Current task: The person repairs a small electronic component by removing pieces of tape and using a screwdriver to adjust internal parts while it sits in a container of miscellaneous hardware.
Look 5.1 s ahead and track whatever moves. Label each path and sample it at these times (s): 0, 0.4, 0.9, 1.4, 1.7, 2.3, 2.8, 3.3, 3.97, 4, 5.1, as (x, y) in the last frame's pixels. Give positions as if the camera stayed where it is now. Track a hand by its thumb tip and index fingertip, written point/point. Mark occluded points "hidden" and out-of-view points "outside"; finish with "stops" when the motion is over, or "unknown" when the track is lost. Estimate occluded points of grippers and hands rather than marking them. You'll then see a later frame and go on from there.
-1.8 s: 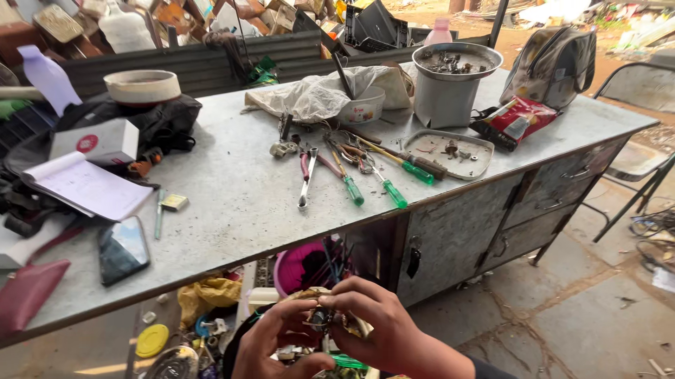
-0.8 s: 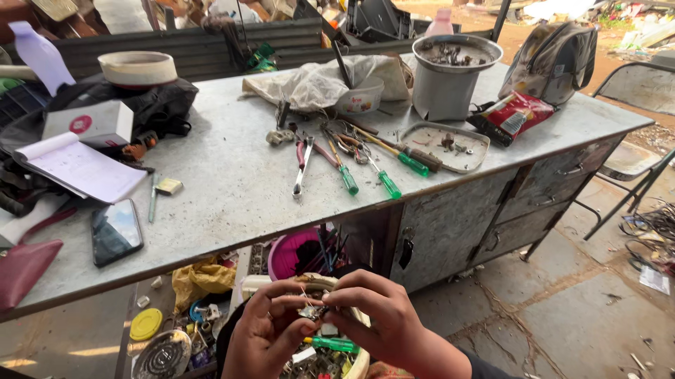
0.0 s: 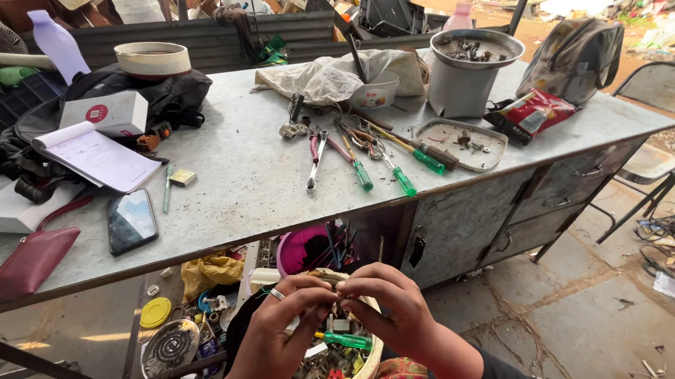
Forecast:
small yellow-taped transformer component: (334, 302) (339, 311) (333, 308) (336, 308) (330, 309) (311, 281) (288, 259) (276, 249) (249, 250) (249, 251) (230, 286)
green-handled screwdriver with steel shaft: (398, 174) (398, 174) (398, 174) (398, 174) (398, 174) (398, 174) (408, 174) (326, 275) (313, 292) (314, 292) (290, 321)
left hand: (321, 308)/(331, 297) (331, 325)/(340, 310) (337, 321)/(335, 296) (333, 324)/(330, 291) (333, 322)/(328, 290) (313, 296)/(311, 263) (283, 272)/(293, 242) (271, 265)/(267, 230) (236, 264)/(238, 227) (232, 265)/(237, 228) (199, 285)/(223, 255)
right hand: (343, 305)/(342, 288) (350, 302)/(346, 289) (353, 310)/(347, 297) (353, 313)/(343, 285) (348, 317)/(337, 289) (375, 217)/(379, 198) (412, 183)/(414, 163) (348, 303)/(335, 266) (334, 324)/(315, 278) (334, 324)/(315, 278) (317, 351)/(297, 310)

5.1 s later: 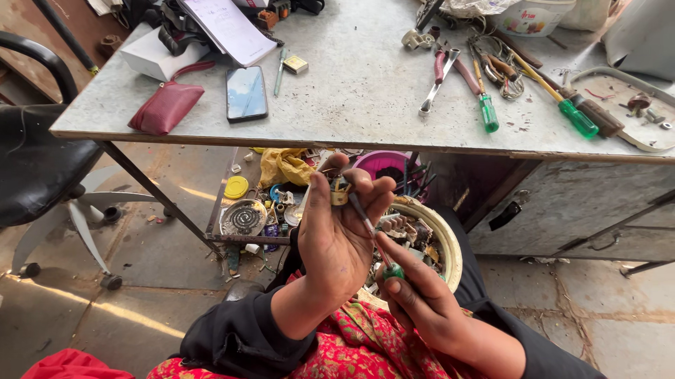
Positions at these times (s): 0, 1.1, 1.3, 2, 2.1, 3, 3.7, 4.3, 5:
small yellow-taped transformer component: (340, 193) (345, 205) (340, 206) (347, 206) (345, 207) (354, 187) (398, 215) (431, 235) (357, 223)
green-handled screwdriver with steel shaft: (379, 246) (372, 265) (370, 267) (375, 263) (380, 262) (448, 261) (452, 260) (475, 264) (431, 254)
left hand: (311, 180)/(341, 159) (319, 192)/(349, 177) (309, 192)/(339, 172) (320, 196)/(351, 172) (314, 193)/(346, 169) (320, 161)/(374, 153) (429, 225)/(442, 229) (433, 239)/(455, 218) (390, 205)/(406, 188)
right hand: (394, 284)/(383, 238) (391, 297)/(376, 259) (391, 301)/(375, 260) (394, 294)/(381, 255) (397, 296)/(386, 254) (440, 278)/(434, 241) (427, 254)/(447, 230) (430, 259)/(449, 233) (417, 277)/(431, 232)

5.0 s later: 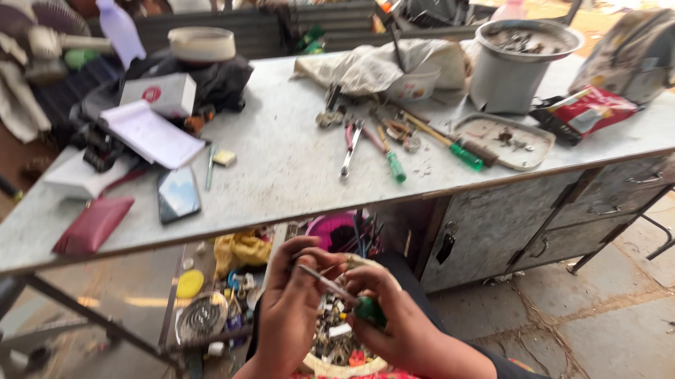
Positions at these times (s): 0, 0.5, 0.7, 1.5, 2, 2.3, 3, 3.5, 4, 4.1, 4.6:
small yellow-taped transformer component: (289, 285) (252, 289) (252, 290) (255, 293) (256, 295) (246, 305) (232, 329) (256, 327) (218, 334) (220, 332) (231, 290)
green-handled screwdriver with steel shaft: (346, 296) (358, 319) (370, 321) (338, 322) (316, 336) (315, 340) (298, 366) (280, 356) (296, 359) (297, 360) (374, 220)
left hand: (306, 262)/(317, 244) (243, 283)/(254, 262) (201, 294)/(233, 287) (227, 254)/(251, 261) (230, 278)/(244, 245) (228, 285)/(225, 248) (211, 301)/(202, 268) (240, 308)/(239, 273) (167, 339)/(203, 282) (170, 341)/(212, 281) (218, 299)/(217, 258)
right hand: (351, 320)/(350, 275) (366, 347)/(347, 306) (372, 352)/(349, 306) (358, 368)/(330, 316) (346, 367)/(319, 324) (349, 368)/(322, 331) outside/(297, 354) outside/(297, 353) outside/(315, 345) outside/(314, 346) (390, 245)/(389, 222)

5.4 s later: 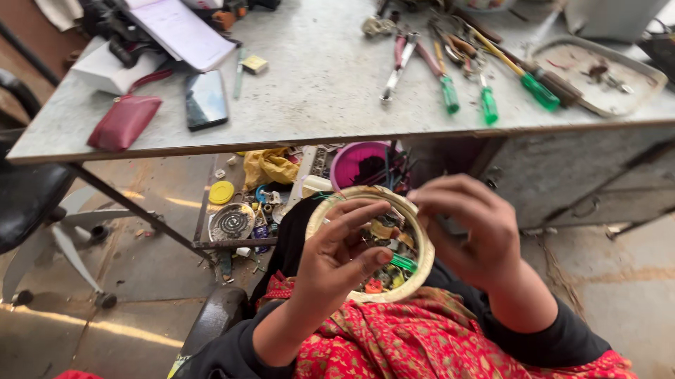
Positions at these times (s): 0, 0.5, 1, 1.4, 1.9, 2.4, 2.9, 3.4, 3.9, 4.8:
small yellow-taped transformer component: (356, 240) (409, 264) (404, 267) (403, 270) (402, 271) (403, 272) (404, 254) (388, 232) (337, 207) (284, 177)
green-handled screwdriver with steel shaft: (486, 97) (486, 97) (486, 97) (486, 97) (486, 97) (486, 97) (486, 97) (486, 97) (487, 96) (398, 253)
left hand: (385, 256)/(384, 206) (417, 290)/(415, 249) (405, 280)/(413, 261) (416, 293)/(409, 258) (415, 303)/(415, 247) (415, 303)/(416, 248) (405, 281)/(412, 236) (384, 251)/(387, 204) (331, 210)/(348, 186) (277, 188)/(280, 140)
right hand: (426, 209)/(419, 194) (430, 264)/(425, 247) (407, 267)/(410, 255) (419, 264)/(414, 259) (412, 282)/(427, 268) (414, 282)/(421, 278) (416, 256)/(425, 241) (406, 243)/(406, 230) (482, 102)/(486, 92) (390, 267)/(390, 224)

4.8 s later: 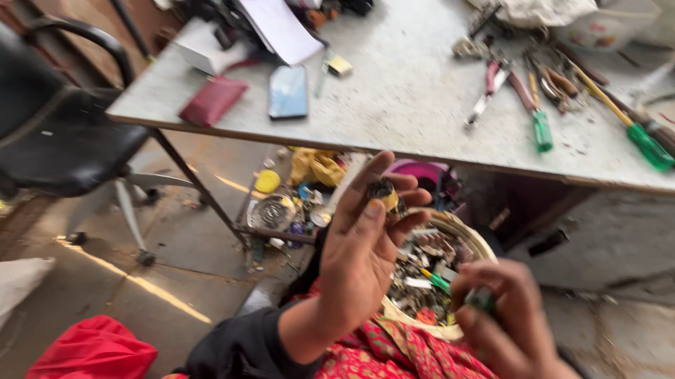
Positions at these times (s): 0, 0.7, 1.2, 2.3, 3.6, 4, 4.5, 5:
small yellow-taped transformer component: (384, 197) (358, 225) (351, 234) (350, 244) (403, 211) (424, 212) (451, 240) (465, 253)
green-handled screwdriver with steel shaft: (480, 300) (400, 282) (386, 279) (377, 271) (602, 136) (639, 149) stops
left hand: (375, 207)/(387, 157) (334, 228)/(355, 198) (326, 226)/(348, 205) (327, 236)/(350, 213) (380, 205)/(402, 165) (405, 206)/(428, 192) (434, 247)/(437, 222) (445, 259)/(452, 233)
right hand: (465, 311)/(473, 265) (398, 318)/(393, 269) (397, 321)/(390, 280) (397, 326)/(386, 289) (603, 147)/(609, 126) (488, 214)/(491, 205) (468, 252)/(477, 239) (483, 262)/(493, 253)

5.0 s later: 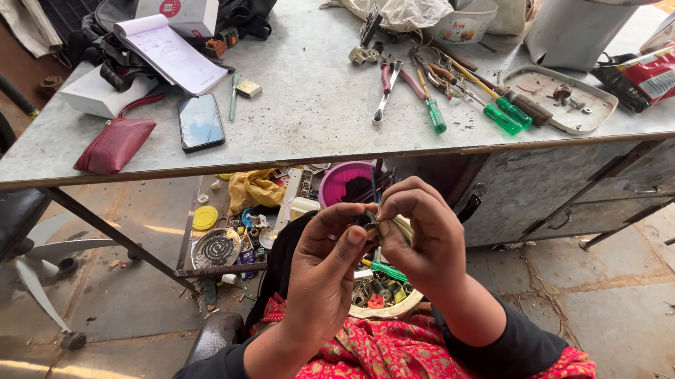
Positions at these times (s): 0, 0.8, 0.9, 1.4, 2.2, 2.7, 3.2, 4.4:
small yellow-taped transformer component: (367, 222) (369, 224) (366, 226) (375, 227) (372, 228) (378, 227) (378, 237) (372, 236)
left hand: (352, 232)/(355, 209) (352, 228)/(363, 206) (351, 229)/(359, 206) (355, 228)/(370, 206) (370, 236)/(374, 210) (366, 231)/(379, 209) (382, 249)/(380, 206) (383, 255)/(385, 226)
right hand: (383, 226)/(386, 215) (392, 227)/(392, 217) (388, 233)/(389, 219) (396, 228)/(398, 220) (403, 245)/(401, 212) (405, 233)/(408, 226) (398, 240)/(407, 230) (428, 229)/(433, 223)

